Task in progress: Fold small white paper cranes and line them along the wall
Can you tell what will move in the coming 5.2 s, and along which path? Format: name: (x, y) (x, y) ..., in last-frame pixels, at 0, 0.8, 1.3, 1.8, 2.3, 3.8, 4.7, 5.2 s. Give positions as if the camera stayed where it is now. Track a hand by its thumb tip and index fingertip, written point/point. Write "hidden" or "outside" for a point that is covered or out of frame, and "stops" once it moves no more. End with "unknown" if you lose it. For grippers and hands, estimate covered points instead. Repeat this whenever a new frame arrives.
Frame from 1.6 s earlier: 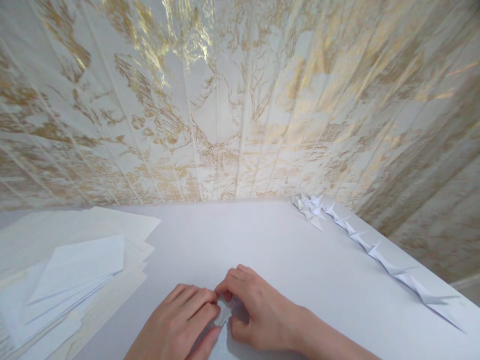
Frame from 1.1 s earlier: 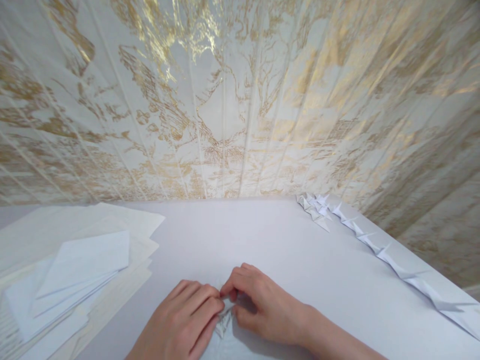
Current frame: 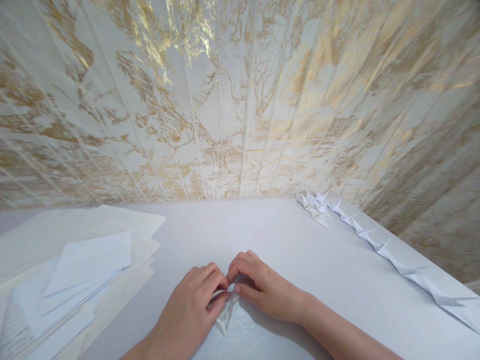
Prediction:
partly folded white paper crane: (227, 310) (219, 309) (220, 306) (216, 314) (216, 315) (218, 298) (221, 299) (228, 309)
left hand: (223, 293)/(224, 299) (221, 277)/(222, 295) (221, 288)/(222, 294) (219, 284)/(222, 295) (221, 276)/(220, 295) (230, 290)/(229, 280) (231, 301)/(233, 281) (238, 296)/(242, 290)
right hand: (237, 288)/(230, 292) (231, 296)/(227, 289) (229, 297)/(228, 292) (223, 289)/(226, 303) (222, 304)/(230, 298) (221, 296)/(219, 304) (228, 302)/(223, 293) (234, 290)/(217, 305)

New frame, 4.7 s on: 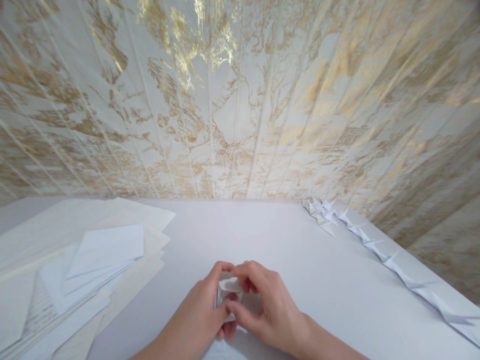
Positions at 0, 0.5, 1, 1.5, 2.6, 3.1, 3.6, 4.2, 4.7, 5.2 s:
partly folded white paper crane: (228, 294) (235, 305) (232, 293) (230, 286) (242, 281) (235, 279) (236, 282) (232, 278) (231, 280) (237, 280)
left hand: (237, 298)/(239, 279) (244, 293)/(248, 288) (238, 272)/(240, 300) (234, 276)/(230, 301) (238, 322)/(245, 292) (247, 348)/(244, 302) outside/(243, 302) (244, 345)/(237, 294) (243, 349)/(237, 304) (226, 320)/(232, 286)
right hand: (235, 297)/(231, 288) (242, 286)/(225, 299) (240, 276)/(239, 288) (249, 268)/(246, 277) (248, 273)/(238, 269) (238, 277)/(237, 254) (251, 261)/(241, 242) (239, 271)/(233, 248) (239, 274)/(234, 248) (254, 278)/(234, 281)

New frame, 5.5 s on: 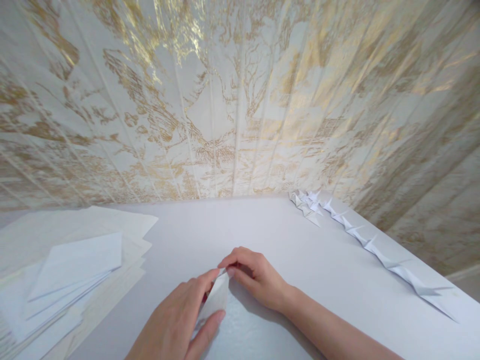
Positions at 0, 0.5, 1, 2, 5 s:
partly folded white paper crane: (216, 298) (222, 325) (211, 317) (209, 320) (208, 324)
left hand: (213, 305)/(221, 278) (197, 346)/(238, 329) (196, 314)/(222, 318) (197, 328)/(214, 317) unknown
right hand: (231, 269)/(220, 273) (228, 268)/(215, 263) (233, 285)/(220, 291) (221, 309)/(217, 315) (213, 326)/(215, 323)

